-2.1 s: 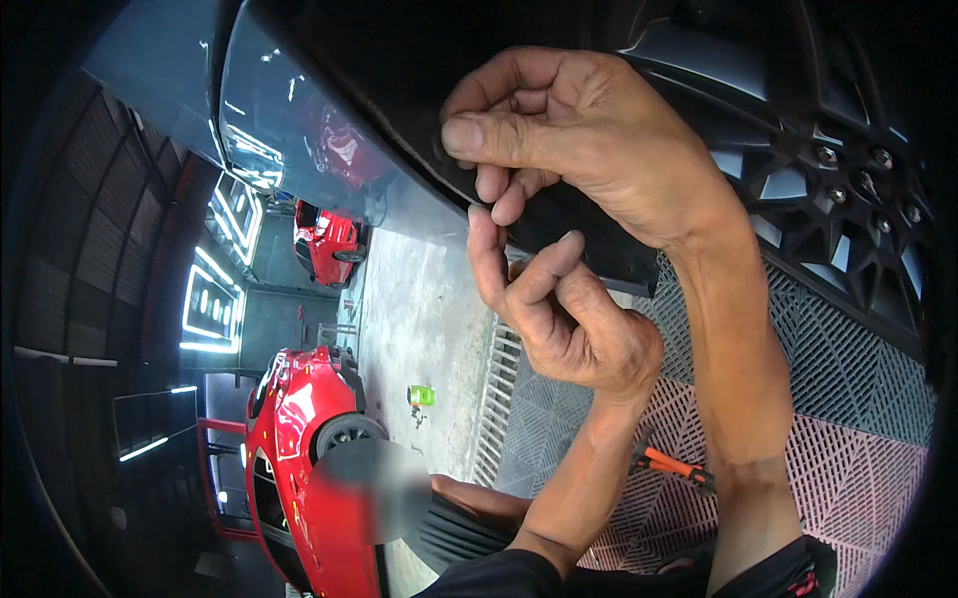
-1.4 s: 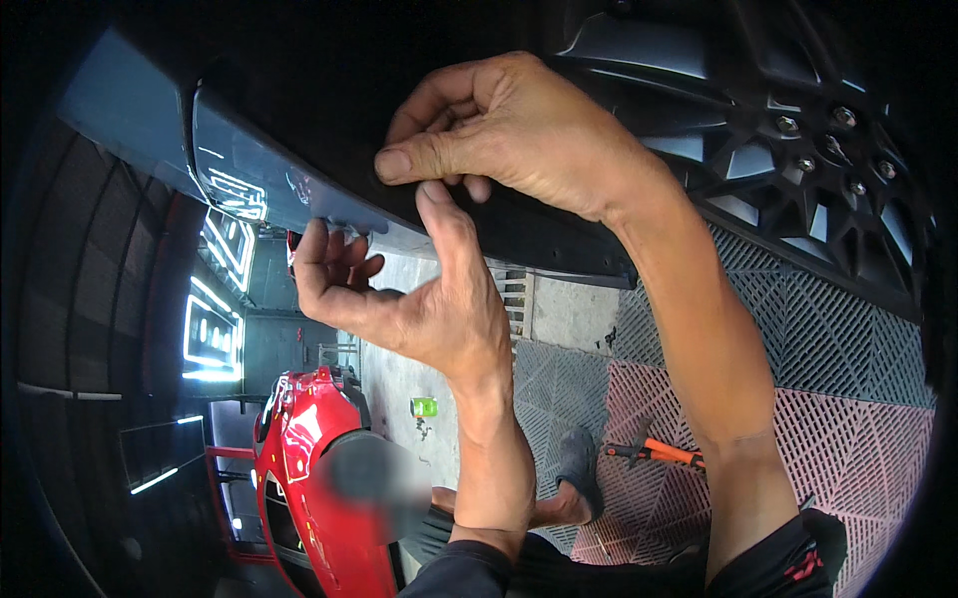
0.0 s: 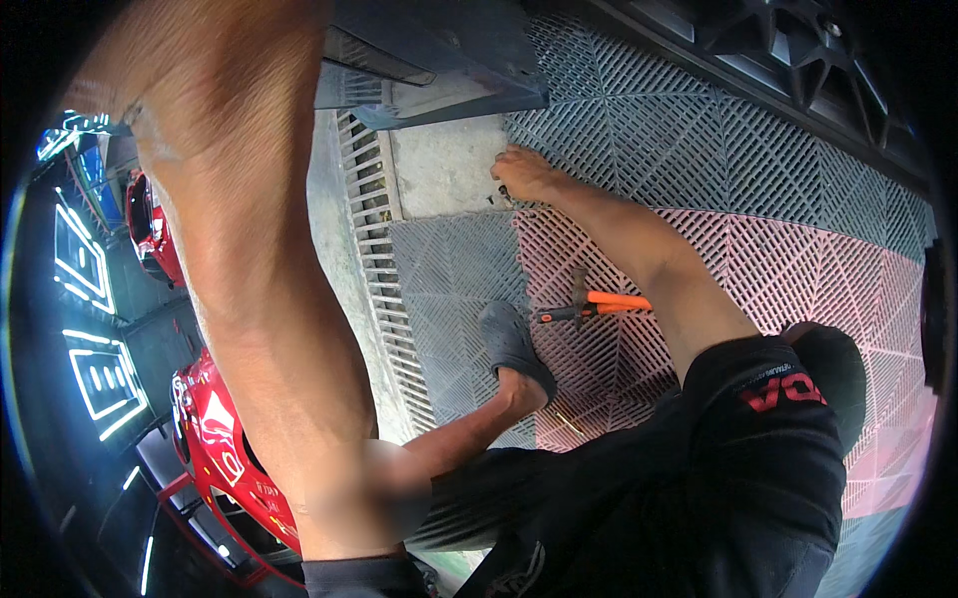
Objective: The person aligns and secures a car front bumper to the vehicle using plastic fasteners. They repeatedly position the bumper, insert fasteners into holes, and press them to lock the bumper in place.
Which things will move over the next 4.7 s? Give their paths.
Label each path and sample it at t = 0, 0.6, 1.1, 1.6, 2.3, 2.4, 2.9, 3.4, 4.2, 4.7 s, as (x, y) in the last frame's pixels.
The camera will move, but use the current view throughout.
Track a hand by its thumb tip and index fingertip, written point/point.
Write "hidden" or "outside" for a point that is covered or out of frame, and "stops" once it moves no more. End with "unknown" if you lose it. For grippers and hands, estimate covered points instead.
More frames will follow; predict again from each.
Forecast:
black plastic push fastener: hidden (447, 197) (474, 152) hidden hidden hidden hidden hidden hidden hidden
right hand: (508, 180)/(497, 179) (456, 198)/(458, 199) (484, 160)/(451, 143) unknown

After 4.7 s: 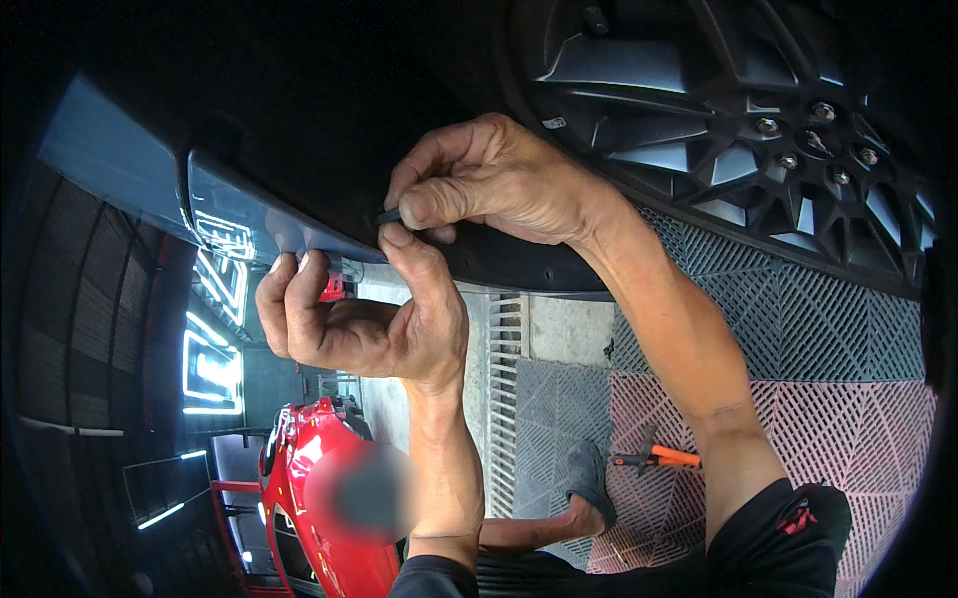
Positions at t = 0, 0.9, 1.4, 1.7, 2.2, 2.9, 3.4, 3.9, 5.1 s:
black plastic push fastener: (389, 217) (392, 219) (386, 221) (394, 235) (392, 240) (397, 222) (396, 217) (389, 227) (396, 215)
left hand: (396, 232)/(308, 262) (394, 232)/(309, 265) (390, 235)/(299, 273) (394, 239)/(301, 277) (408, 237)/(304, 274) (397, 237)/(315, 270) (392, 234)/(301, 274) (392, 239)/(301, 275) (407, 278)/(323, 302)
right hand: (409, 211)/(387, 206) (414, 213)/(394, 206) (407, 222)/(387, 208) (425, 246)/(393, 220) (422, 249)/(408, 229) (419, 216)/(398, 211) (420, 206)/(396, 200) (412, 225)/(388, 212) (412, 210)/(388, 204)

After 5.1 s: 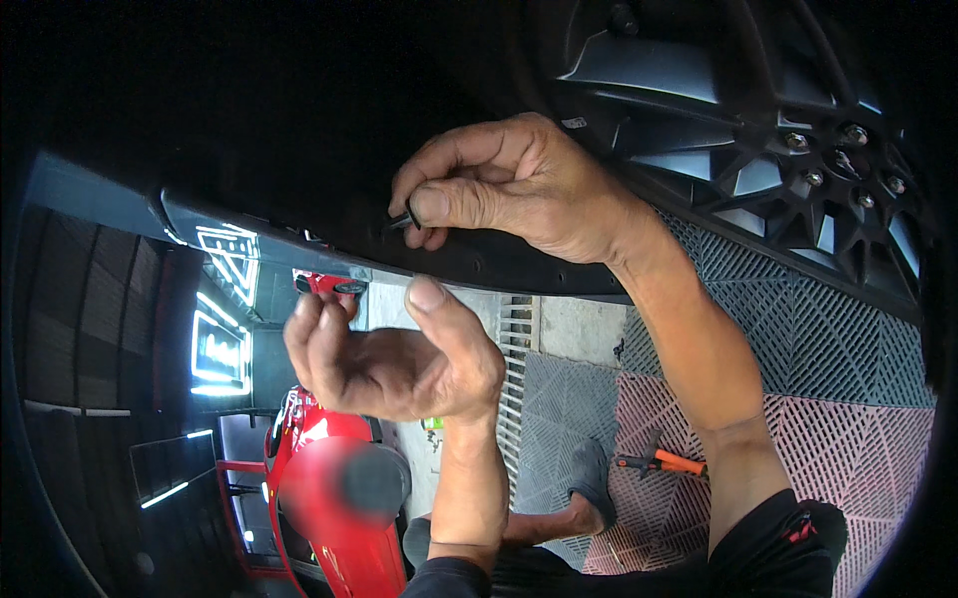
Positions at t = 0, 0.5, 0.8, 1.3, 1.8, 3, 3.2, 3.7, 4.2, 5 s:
left hand: (414, 284)/(326, 310) (466, 306)/(442, 283) (464, 287)/(448, 256) (482, 285)/(473, 258) (491, 291)/(480, 264) (412, 244)/(344, 273) (404, 245)/(350, 275) (401, 244)/(353, 276) (416, 283)/(347, 295) (488, 353)/(473, 341)
right hand: (421, 214)/(396, 205) (420, 218)/(388, 204) (426, 210)/(396, 202) (439, 217)/(412, 214) (428, 222)/(412, 212) (420, 215)/(394, 208) (414, 215)/(392, 208) (393, 228)/(390, 200) (380, 227)/(395, 202) (376, 260)/(363, 161)

